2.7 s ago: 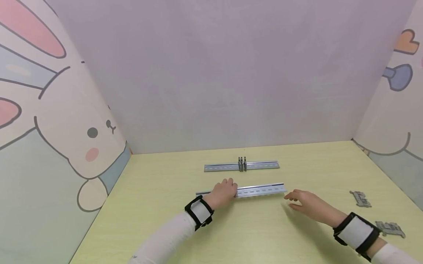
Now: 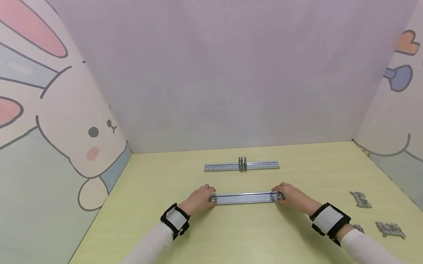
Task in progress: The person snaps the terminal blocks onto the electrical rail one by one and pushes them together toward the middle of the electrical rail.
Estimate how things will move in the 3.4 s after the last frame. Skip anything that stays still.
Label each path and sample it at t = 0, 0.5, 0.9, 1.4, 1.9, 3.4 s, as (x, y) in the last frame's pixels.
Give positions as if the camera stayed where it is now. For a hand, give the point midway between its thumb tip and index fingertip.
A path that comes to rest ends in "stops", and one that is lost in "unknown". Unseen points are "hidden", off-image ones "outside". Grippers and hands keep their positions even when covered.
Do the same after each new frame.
silver slotted metal rail: (245, 198) (244, 198) (245, 197) (245, 194) (245, 190) (247, 184)
left hand: (218, 198) (216, 200) (216, 200) (217, 196) (219, 193) (220, 188)
right hand: (277, 196) (275, 198) (276, 197) (277, 193) (277, 190) (277, 182)

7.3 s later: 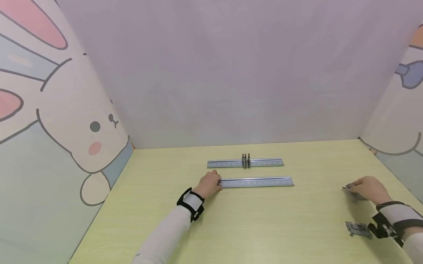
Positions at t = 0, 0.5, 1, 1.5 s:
gray terminal block: hidden hidden (307, 181) (286, 179)

